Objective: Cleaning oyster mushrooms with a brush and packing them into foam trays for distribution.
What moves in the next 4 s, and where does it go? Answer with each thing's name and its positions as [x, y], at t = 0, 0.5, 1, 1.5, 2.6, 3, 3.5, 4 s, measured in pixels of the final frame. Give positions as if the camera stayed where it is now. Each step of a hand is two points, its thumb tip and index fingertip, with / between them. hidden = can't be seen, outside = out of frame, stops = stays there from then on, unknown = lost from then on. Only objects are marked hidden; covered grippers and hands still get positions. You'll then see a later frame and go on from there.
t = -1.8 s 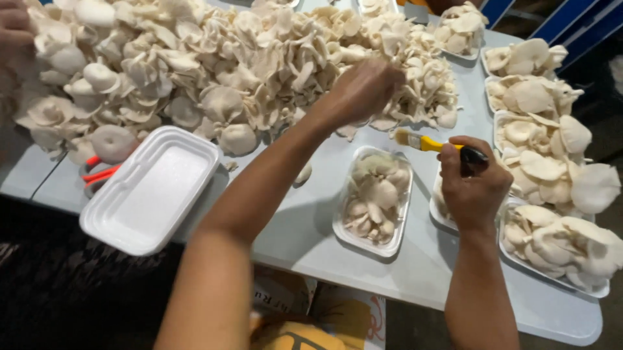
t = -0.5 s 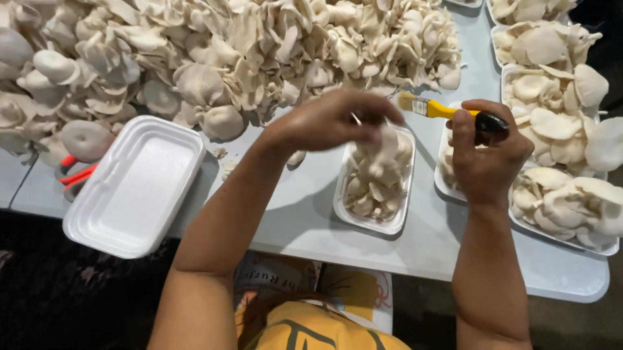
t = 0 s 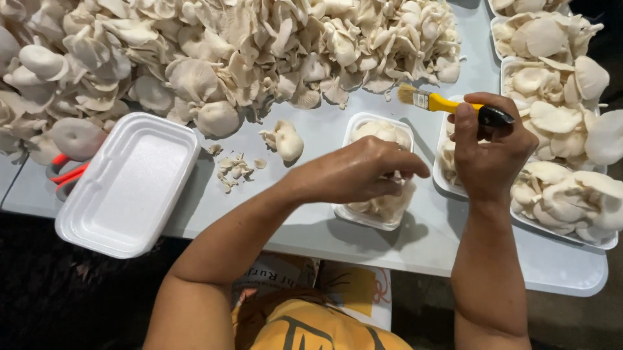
oyster mushroom piece: [393, 181] hidden hidden hidden [370, 180] stops
small oyster mushroom cluster: [284, 141] [284, 141] [284, 141] [284, 141] [284, 141] [286, 140] [327, 99] [320, 104]
left hand: [401, 182]/[424, 172] [382, 173]/[387, 181] [377, 194]/[383, 190] [386, 187]/[392, 175] [325, 121]/[334, 117] [270, 132]/[273, 127] [307, 101]/[307, 107] [304, 106]/[299, 115]

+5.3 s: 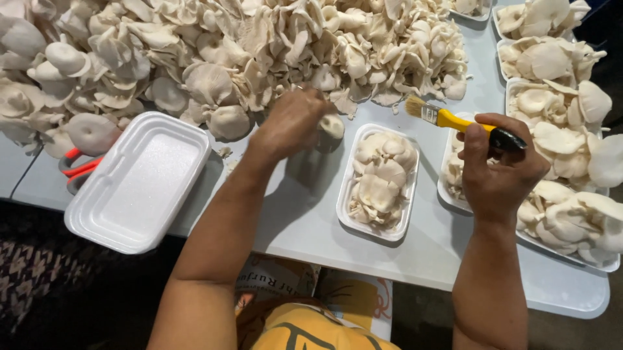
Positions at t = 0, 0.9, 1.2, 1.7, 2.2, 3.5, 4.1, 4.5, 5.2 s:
yellow-handled brush: [463, 124] [489, 122] [488, 122] [488, 123] [482, 124] [473, 126] [485, 128] [497, 139] [466, 159]
small oyster mushroom cluster: [330, 124] [313, 112] stops
left hand: [321, 126]/[325, 122] [441, 212]/[449, 203] [422, 193]/[441, 188] [400, 202]/[426, 183] [415, 200]/[432, 190] [400, 210]/[404, 195] [404, 179]/[410, 181] [346, 245]/[338, 172] [361, 225]/[341, 177]
right hand: [473, 123]/[479, 118] [506, 118]/[504, 119] [504, 119]/[503, 118] [502, 120]/[502, 119] [495, 120]/[496, 119] [484, 123]/[486, 120] [502, 129]/[503, 121] [523, 134]/[522, 134] [487, 133]/[477, 140]

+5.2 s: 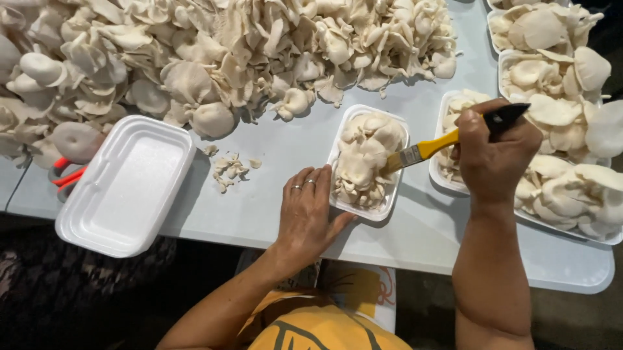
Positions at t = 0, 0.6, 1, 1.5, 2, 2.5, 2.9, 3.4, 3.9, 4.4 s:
yellow-handled brush: [453, 138] [504, 127] [517, 120] [524, 118] [492, 142] [450, 140] [487, 141] [514, 128] [509, 112] [507, 108]
small oyster mushroom cluster: [295, 101] [295, 101] [305, 96] [395, 181] [387, 170] [384, 167] [386, 165] [380, 160] stops
oyster mushroom cap: hidden hidden hidden hidden hidden [332, 92] [332, 92] [332, 89] [331, 101] [377, 125]
left hand: [353, 213]/[329, 167] [291, 99]/[302, 119] [298, 97]/[296, 97] [386, 169]/[402, 154] [376, 161]/[390, 145] [378, 167]/[378, 152] [378, 158]/[387, 141] [322, 74]/[322, 74] [319, 83]/[321, 91] [364, 127]/[363, 121]
right hand: [472, 109]/[463, 118] [538, 101]/[527, 119] [563, 95]/[551, 110] [573, 95]/[549, 110] [516, 110]/[510, 122] [457, 113]/[456, 124] [513, 110]/[506, 119] [553, 102]/[536, 116] [546, 92]/[525, 106] [547, 87]/[522, 101]

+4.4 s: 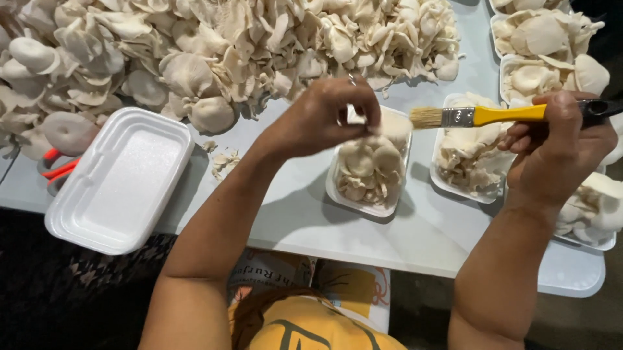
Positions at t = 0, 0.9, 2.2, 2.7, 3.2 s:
flat oyster mushroom cap: hidden hidden [327, 93] [388, 165] [385, 172]
left hand: [371, 127]/[371, 122] [355, 109]/[368, 108] [326, 89]/[325, 81] [373, 180]/[385, 169] [382, 191]/[386, 166]
right hand: [558, 94]/[531, 108] [557, 94]/[538, 108] [563, 90]/[546, 101] [563, 91]/[542, 104] [564, 94]/[544, 106]

